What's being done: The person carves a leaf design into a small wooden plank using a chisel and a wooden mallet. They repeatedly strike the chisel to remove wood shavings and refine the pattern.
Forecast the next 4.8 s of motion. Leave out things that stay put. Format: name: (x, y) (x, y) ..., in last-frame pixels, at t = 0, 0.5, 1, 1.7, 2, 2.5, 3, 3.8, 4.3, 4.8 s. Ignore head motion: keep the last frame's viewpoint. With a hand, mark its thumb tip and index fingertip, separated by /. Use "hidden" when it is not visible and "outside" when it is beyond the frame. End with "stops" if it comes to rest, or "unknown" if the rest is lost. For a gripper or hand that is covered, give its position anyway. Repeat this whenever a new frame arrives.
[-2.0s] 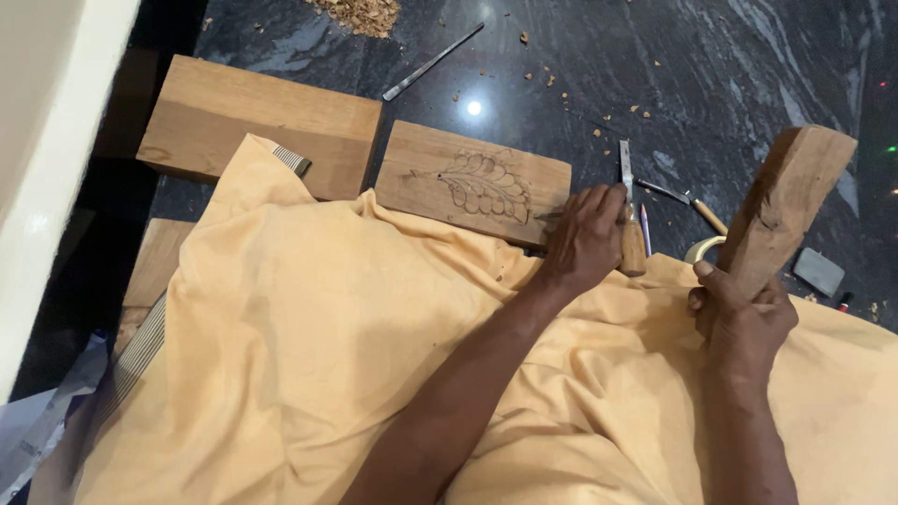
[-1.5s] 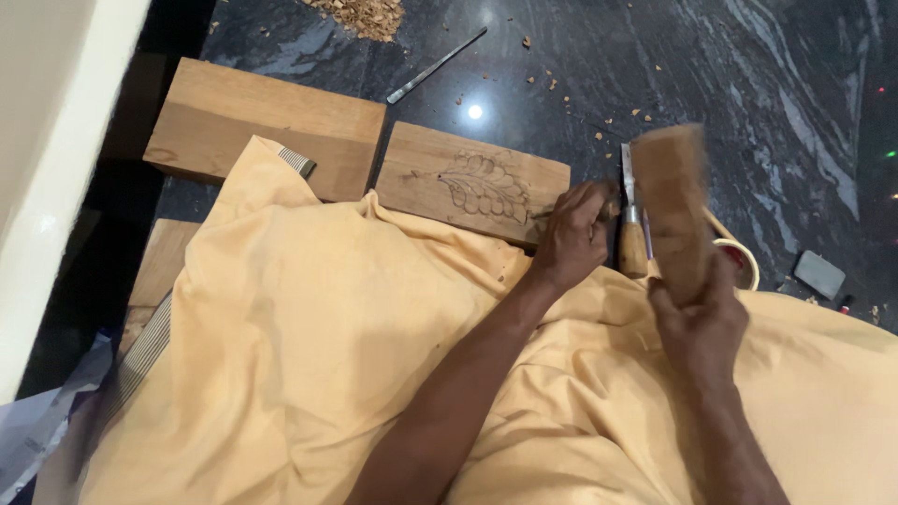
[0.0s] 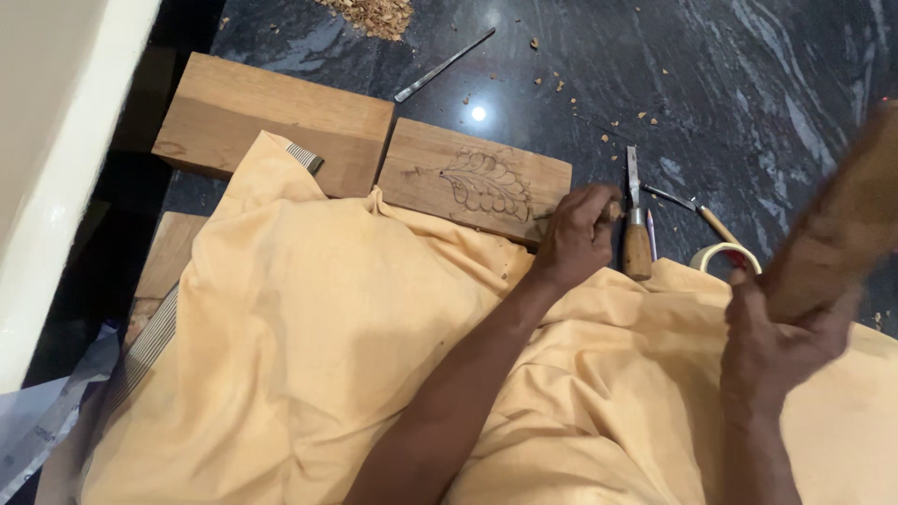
wooden block mallet: (835, 231) (736, 217) (796, 220) (787, 222) (742, 218) (691, 226) (776, 222) (741, 224) (699, 233) (781, 214)
small carving chisel with dark wooden handle: (578, 215) (575, 217) (603, 234) (581, 216) (576, 217) (564, 214) (589, 232) (576, 220) (569, 223) (613, 219)
left hand: (601, 217)/(615, 197) (591, 223)/(609, 203) (622, 238)/(636, 226) (603, 221)/(621, 194) (597, 222)/(610, 205) (587, 210)/(595, 187) (626, 237)/(629, 225) (609, 225)/(611, 212) (602, 227)/(607, 205) (651, 217)/(659, 185)
right hand: (743, 277)/(798, 275) (672, 269)/(733, 248) (707, 272)/(747, 268) (704, 276)/(760, 258) (689, 277)/(759, 246) (647, 285)/(715, 244) (693, 279)/(749, 253) (668, 288)/(728, 254) (640, 290)/(719, 247) (693, 269)/(743, 247)

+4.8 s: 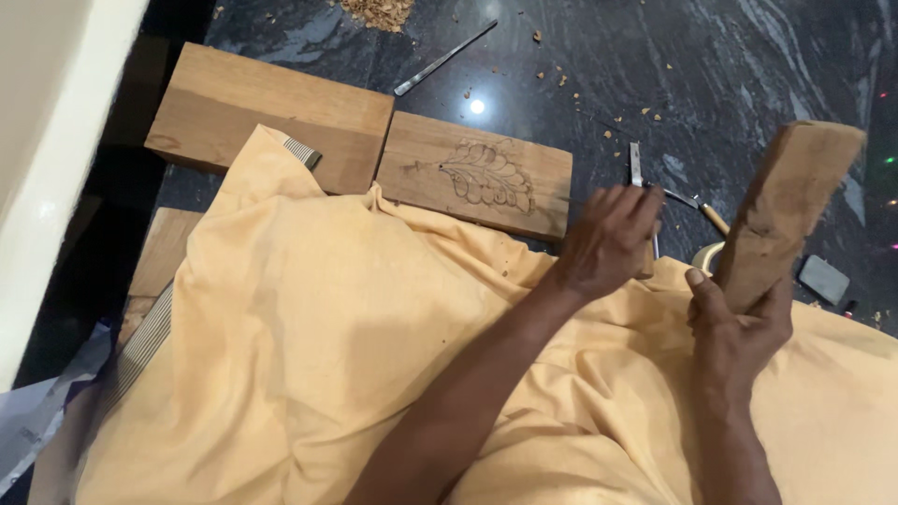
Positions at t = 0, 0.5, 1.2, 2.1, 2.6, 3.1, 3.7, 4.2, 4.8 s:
wooden block mallet: (783, 220) (754, 221) (717, 211) (665, 222) (732, 214) (804, 197) (721, 193) (721, 203) (722, 207)
small carving chisel with dark wooden handle: (615, 223) (592, 210) (587, 209) (571, 197) (589, 199) (587, 196) (582, 196) (573, 192) (603, 196)
left hand: (653, 222)/(661, 189) (628, 209)/(629, 185) (618, 208)/(623, 178) (599, 191)/(605, 165) (625, 197)/(626, 171) (618, 199)/(623, 167) (608, 200)/(615, 170) (602, 191)/(602, 155) (637, 191)/(641, 160)
right hand: (694, 274)/(744, 252) (680, 279)/(739, 244) (657, 264)/(736, 225) (639, 275)/(704, 221) (668, 271)/(734, 227) (695, 262)/(778, 237) (659, 272)/(711, 229) (664, 262)/(725, 216) (663, 266)/(724, 221)

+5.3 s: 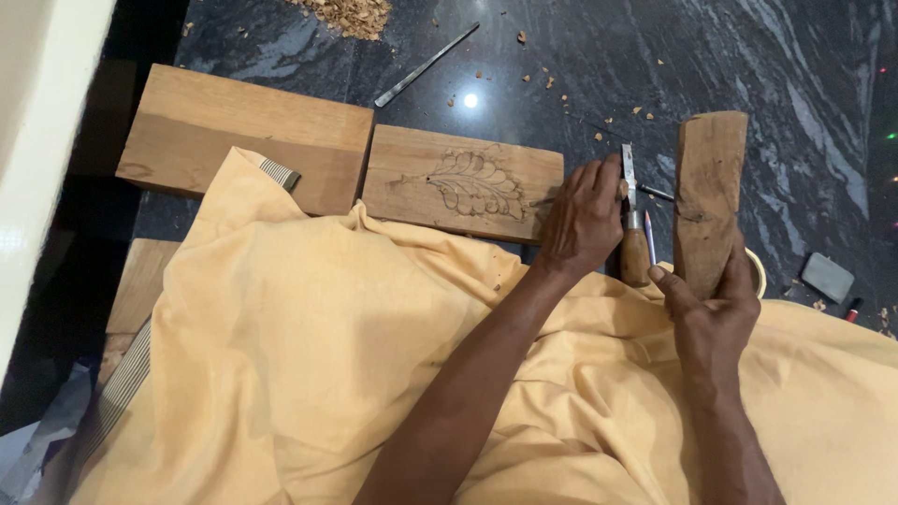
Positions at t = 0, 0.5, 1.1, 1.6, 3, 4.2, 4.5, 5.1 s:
wooden block mallet: (707, 208) (661, 194) (714, 186) (690, 200) (659, 194) (603, 225) stops
small carving chisel with dark wooden handle: (579, 196) (570, 194) (576, 196) (566, 180) (574, 197) (470, 143) (481, 167) (503, 169)
left hand: (613, 191)/(617, 160) (602, 187)/(609, 155) (604, 193)/(611, 169) (602, 178)/(601, 150) (605, 193)/(612, 179) (486, 129)/(480, 118) (490, 172)/(485, 163) (529, 172)/(533, 178)
right hand: (656, 273)/(720, 221) (651, 258)/(723, 199) (660, 254)/(712, 207) (653, 259)/(706, 205) (656, 252)/(712, 199) (595, 273)/(620, 239) (589, 280)/(620, 244) (590, 284)/(619, 248)

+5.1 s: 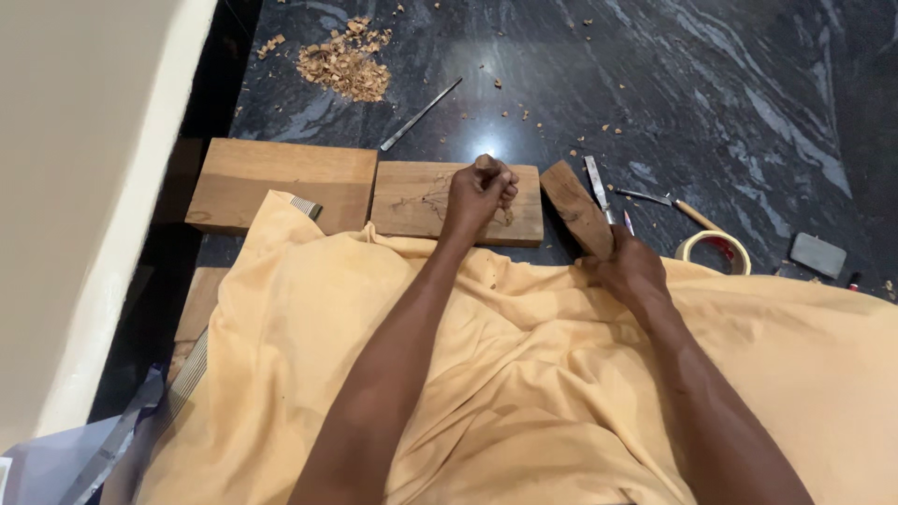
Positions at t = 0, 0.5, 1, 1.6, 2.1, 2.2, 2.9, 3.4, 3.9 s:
wooden block mallet: (579, 213) (577, 217) (581, 213) (582, 214) (592, 112) (530, 171) (612, 182) (605, 179) (597, 140)
small carving chisel with dark wooden handle: (485, 174) (474, 196) (474, 184) (478, 180) (493, 182) (492, 191) (478, 185) (480, 191) (482, 193)
left hand: (507, 173)/(511, 178) (489, 204)/(489, 202) (493, 196)/(497, 192) (496, 194)/(497, 188) (493, 199)/(502, 196) (493, 199)/(501, 193) (495, 187)/(493, 183) (500, 199)/(498, 193) (505, 201)/(503, 195)
right hand: (579, 264)/(604, 230) (580, 265)/(602, 232) (583, 263)/(606, 230) (582, 265)/(606, 230) (586, 194)/(638, 124) (578, 206)/(579, 136) (597, 247)/(651, 188) (593, 249)/(641, 184) (583, 224)/(644, 147)

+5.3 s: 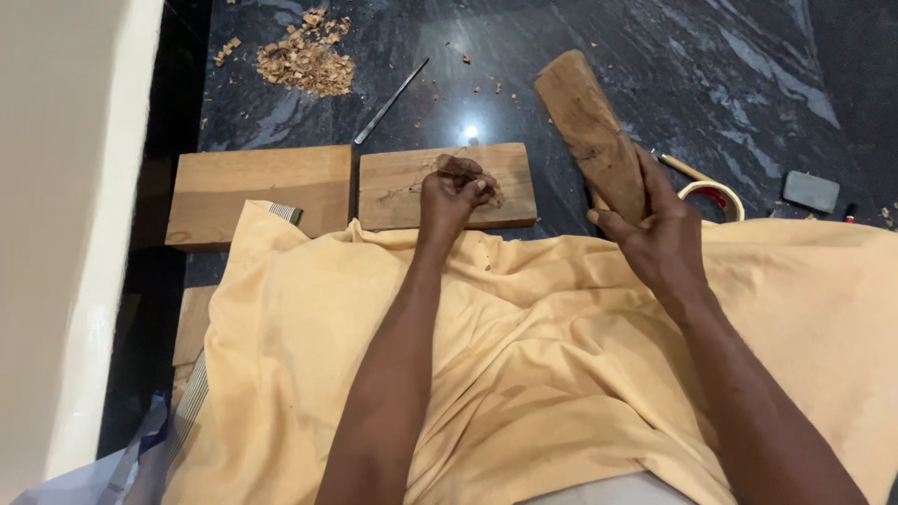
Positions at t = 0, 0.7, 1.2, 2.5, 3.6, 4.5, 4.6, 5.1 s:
wooden block mallet: (595, 142) (607, 144) (609, 114) (594, 131) (528, 121) (617, 135) (617, 131) (515, 163)
small carving chisel with dark wooden handle: (463, 174) (460, 164) (472, 171) (458, 175) (500, 191) (475, 170) (476, 171) (499, 199)
left hand: (482, 182)/(478, 172) (483, 170)/(482, 164) (489, 181)/(494, 177) (482, 181)/(485, 179) (499, 196)/(506, 189) (489, 183)/(495, 180) (491, 183)/(498, 180) (499, 200)/(503, 192)
right hand: (593, 216)/(632, 142) (603, 217)/(642, 148) (599, 196)/(645, 115) (588, 210)/(641, 127) (568, 183)/(579, 95) (606, 216)/(655, 140) (606, 213)/(658, 136) (588, 180)/(550, 126)

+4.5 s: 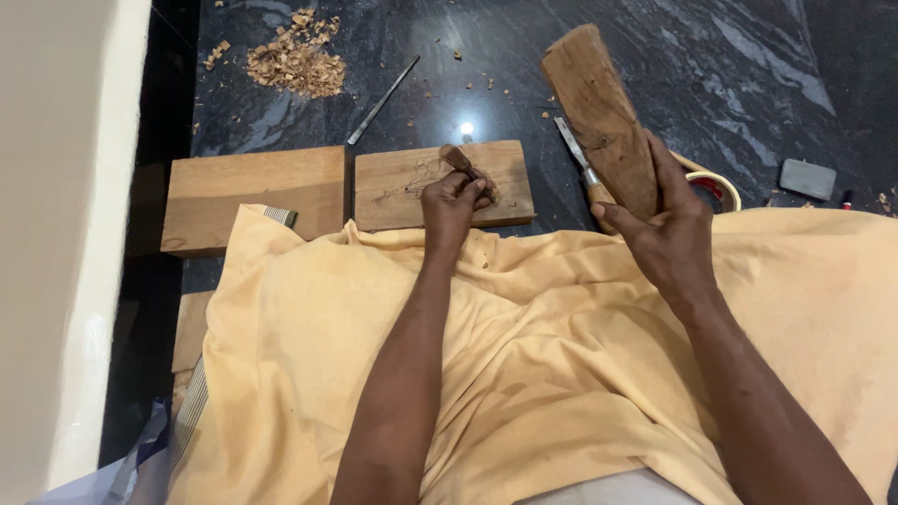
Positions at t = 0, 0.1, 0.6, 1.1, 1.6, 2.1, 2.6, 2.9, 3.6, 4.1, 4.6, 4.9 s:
wooden block mallet: (605, 126) (604, 123) (503, 159) (608, 112) (587, 73) (556, 161) (529, 139) (593, 170) (573, 171) (608, 114) (609, 62) (641, 108)
small carving chisel with dark wooden handle: (466, 167) (467, 168) (490, 196) (452, 168) (485, 171) (390, 162) (422, 131) (461, 129) (476, 136) (491, 127) (484, 136) (473, 132)
left hand: (481, 179)/(487, 176) (483, 179)/(489, 176) (491, 197)/(495, 188) (466, 173)/(471, 172) (494, 185)/(499, 181) (402, 157)/(404, 157) (440, 137)/(442, 133) (473, 142)/(477, 139) (482, 155)/(488, 151) (489, 150)/(495, 151) (488, 157)/(495, 155) (477, 151)/(483, 151)
right hand: (597, 209)/(643, 129) (596, 206)/(646, 126) (578, 173)/(537, 120) (591, 200)/(637, 120) (581, 171)/(638, 62) (538, 214)/(557, 203) (526, 193)/(545, 180) (582, 230)/(600, 223) (563, 226)/(578, 218) (593, 186)/(622, 161) (595, 146)/(630, 83) (609, 181)/(640, 152)

